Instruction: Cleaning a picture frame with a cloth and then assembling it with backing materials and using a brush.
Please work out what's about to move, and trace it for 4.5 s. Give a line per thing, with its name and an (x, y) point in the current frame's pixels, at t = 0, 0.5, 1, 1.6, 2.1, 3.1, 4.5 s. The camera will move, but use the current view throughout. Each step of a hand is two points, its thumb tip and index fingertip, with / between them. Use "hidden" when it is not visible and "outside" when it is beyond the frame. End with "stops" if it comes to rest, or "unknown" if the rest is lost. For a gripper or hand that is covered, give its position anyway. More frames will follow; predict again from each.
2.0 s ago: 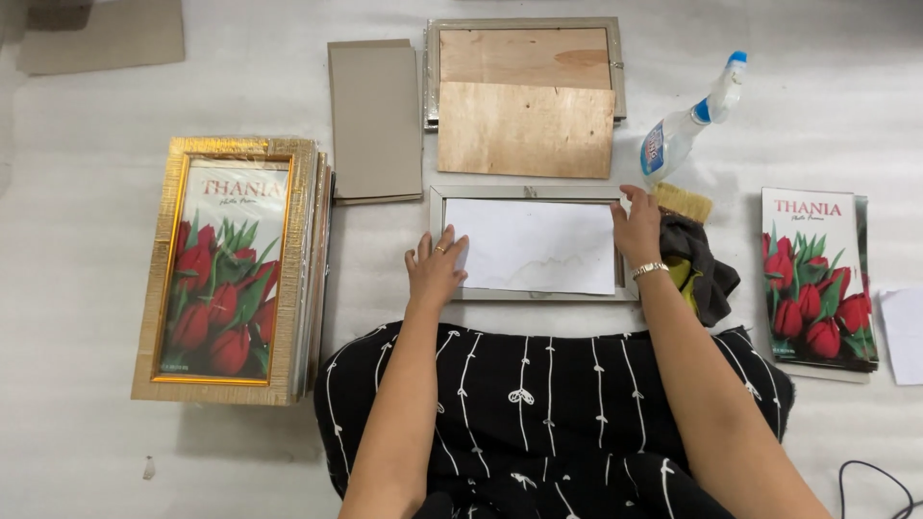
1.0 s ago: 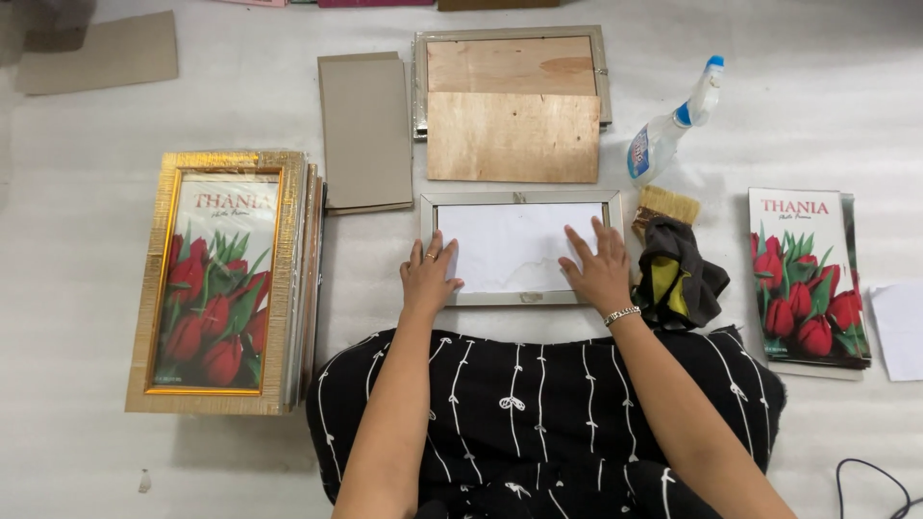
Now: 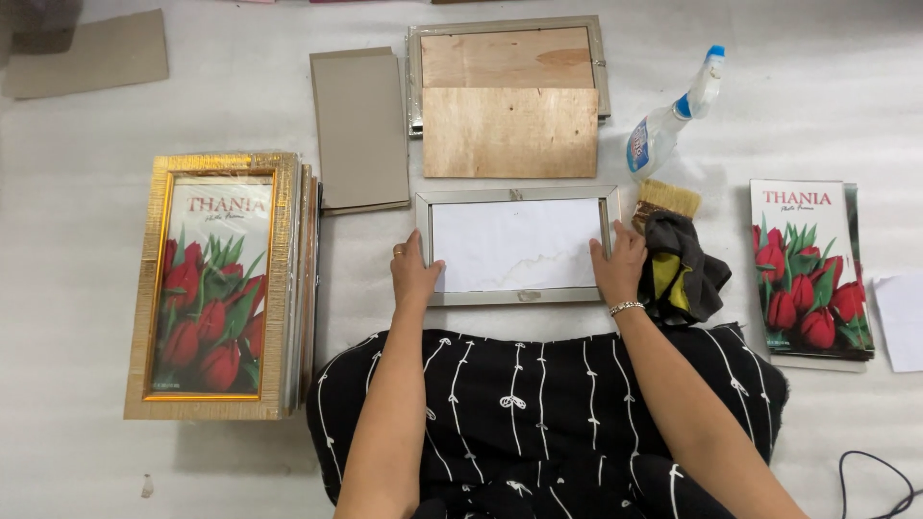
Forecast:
plywood backing board: (511, 133) (511, 133) (511, 133) (494, 134) (489, 146) (519, 253) (519, 249)
left hand: (440, 263)/(415, 233) (440, 266)/(416, 233) (440, 255)/(411, 235) (430, 247)/(413, 237) (386, 239)/(396, 236) (435, 283)/(426, 258) (447, 283)/(419, 246)
right hand: (590, 243)/(613, 222) (577, 246)/(596, 219) (582, 207)/(593, 188) (588, 148)/(586, 147) (589, 184)/(588, 177) (613, 262)/(613, 251) (581, 277)/(602, 236)

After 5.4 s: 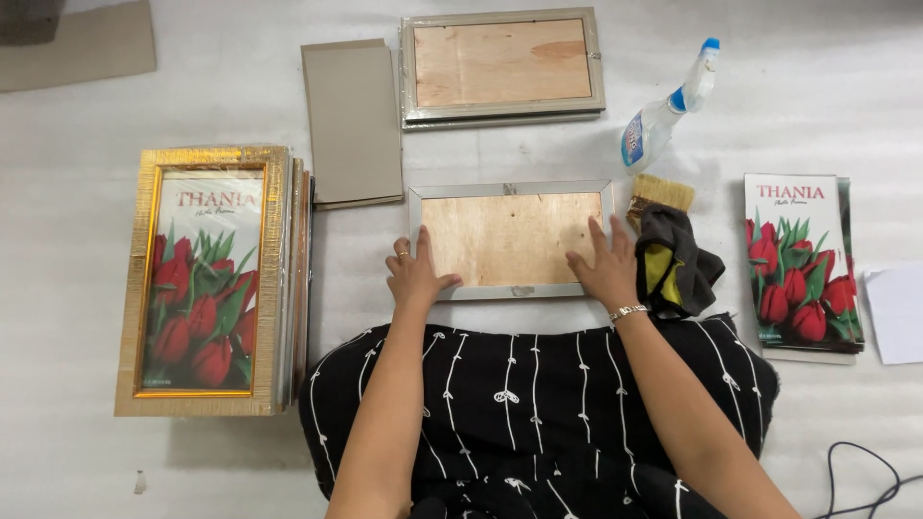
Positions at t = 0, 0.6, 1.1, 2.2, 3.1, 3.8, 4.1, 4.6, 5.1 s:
wide brush with green-tipped handle: (660, 199) (660, 199) (660, 199) (661, 206) (654, 215) (624, 155) (632, 213) (643, 244) (482, 261)
left hand: (461, 279)/(422, 229) (472, 281)/(441, 224) (473, 278)/(441, 224) (467, 268)/(434, 223) (437, 248)/(387, 230) (432, 242)/(388, 231) (432, 244)/(390, 233) (426, 240)/(389, 231) (411, 234)/(390, 232)
right hand: (566, 252)/(591, 219) (544, 234)/(568, 207) (491, 243)/(495, 210) (640, 256)/(663, 258) (643, 232)/(655, 205) (609, 161)/(617, 139) (614, 209)/(639, 220) (626, 248)/(640, 239) (478, 277)/(487, 263)

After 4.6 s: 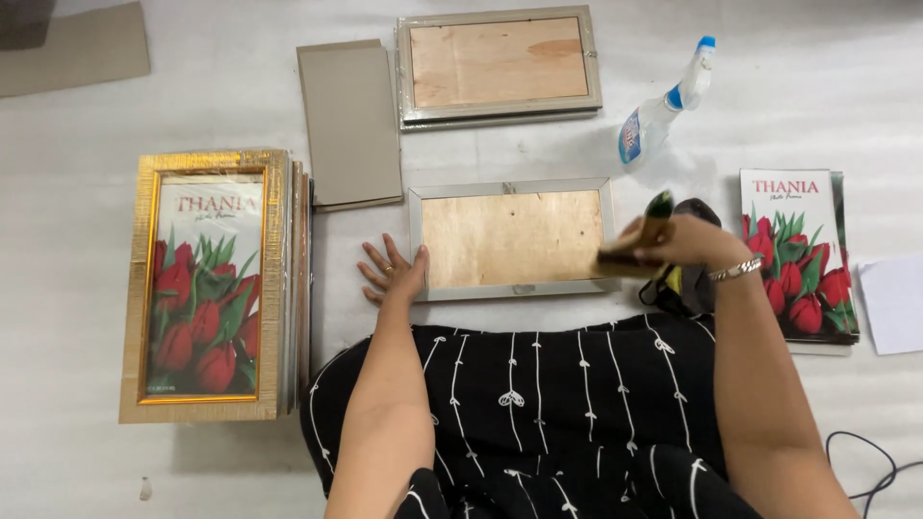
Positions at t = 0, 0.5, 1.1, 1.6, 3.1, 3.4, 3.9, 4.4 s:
wide brush with green-tipped handle: (637, 248) (477, 268) (579, 271) (521, 270) (616, 197) (591, 262) (552, 244) (529, 208)
left hand: (421, 245)/(383, 237) (406, 240)/(385, 238) (404, 239)/(384, 238) (397, 242)/(381, 238) (439, 255)/(386, 238) (440, 255)/(386, 239) (442, 258)/(384, 240) (426, 245)/(384, 241)
right hand: (621, 252)/(634, 243) (475, 283)/(484, 269) (593, 280)/(581, 266) (531, 276)/(528, 258) (619, 212)/(629, 200) (601, 271)/(585, 256) (550, 251)/(548, 232) (519, 214)/(525, 197)

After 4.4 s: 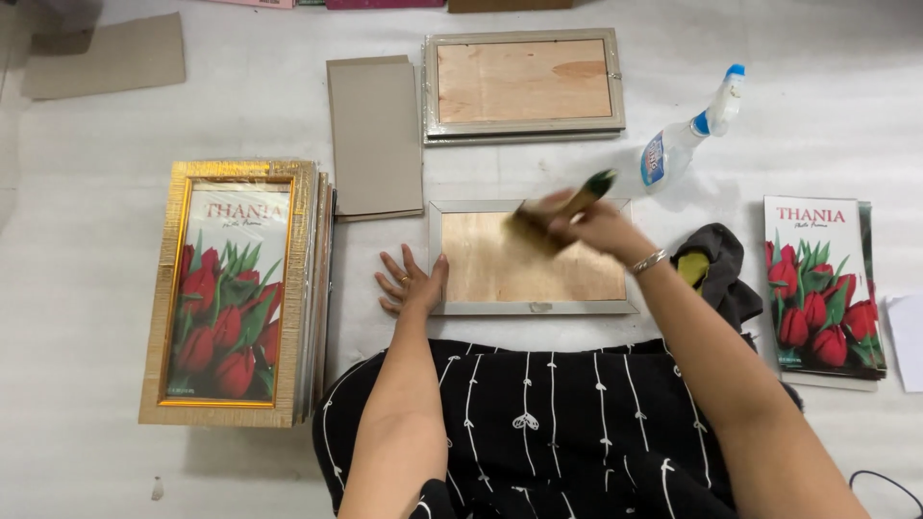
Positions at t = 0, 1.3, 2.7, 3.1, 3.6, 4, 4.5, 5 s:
wide brush with green-tipped handle: (551, 222) (482, 284) (631, 206) (478, 224) (646, 244) (471, 258) (668, 261) (485, 281)
left hand: (444, 254)/(402, 248) (421, 251)/(399, 249) stops
right hand: (539, 228)/(546, 210) (479, 292)/(473, 278) (623, 208)/(637, 202) (466, 224)/(479, 217) (640, 245)/(653, 229) (463, 251)/(477, 243) (665, 261)/(678, 244) (484, 284)/(495, 259)

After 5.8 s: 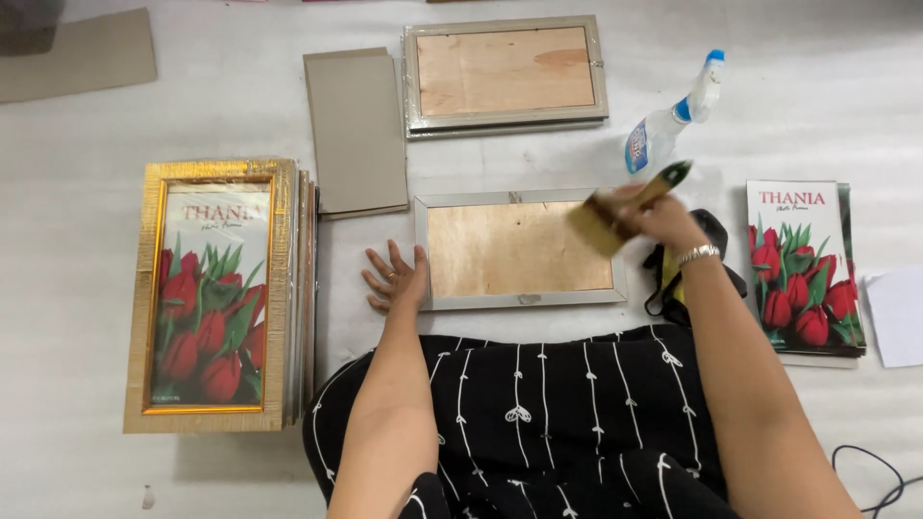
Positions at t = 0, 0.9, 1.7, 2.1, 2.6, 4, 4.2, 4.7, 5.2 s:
wide brush with green-tipped handle: (617, 213) (497, 266) (485, 175) (453, 252) (455, 273) (468, 228) (435, 227) (628, 245) (466, 256)
left hand: (418, 246)/(389, 245) (416, 248)/(387, 247) (413, 249)/(386, 247) (409, 248)/(386, 247) (407, 247)/(386, 247) (412, 248)/(389, 246) (409, 246)/(389, 244) (413, 246)/(388, 245) (395, 246)/(386, 240)
right hand: (617, 218)/(628, 209) (499, 266)/(490, 251) (477, 178)/(483, 161) (441, 248)/(453, 243) (447, 264)/(450, 255) (460, 239)/(464, 229) (425, 228)/(440, 226) (615, 246)/(630, 252) (461, 265)/(466, 256)

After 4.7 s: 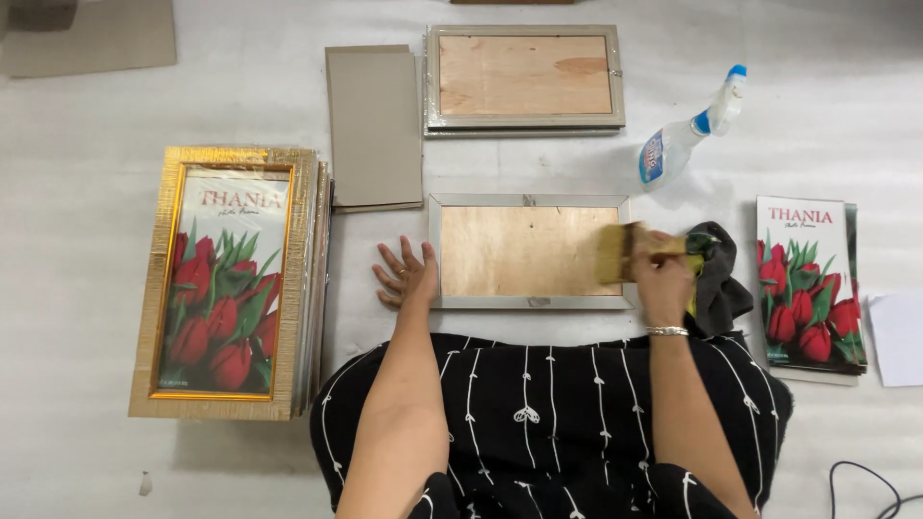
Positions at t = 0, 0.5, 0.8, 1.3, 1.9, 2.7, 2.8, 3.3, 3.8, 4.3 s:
wide brush with green-tipped handle: (642, 251) (483, 254) (450, 257) (663, 274) (436, 291) (623, 274) (624, 271) (576, 268) (555, 236) (532, 195)
left hand: (427, 243)/(401, 240) (409, 241)/(399, 236) (399, 243)/(396, 232) (367, 243)/(378, 251) (405, 282)/(404, 275) (416, 279)/(411, 273) (416, 274)/(410, 271) (421, 271)/(417, 266) (429, 271)/(425, 265) (431, 269)/(429, 265)
right hand: (629, 252)/(643, 258) (477, 263)/(483, 255) (441, 260)/(451, 251) (657, 276)/(673, 282) (431, 301)/(436, 274) (630, 278)/(624, 261) (624, 276)/(627, 269) (586, 266)/(580, 257) (556, 241)/(557, 231) (530, 194)/(544, 191)

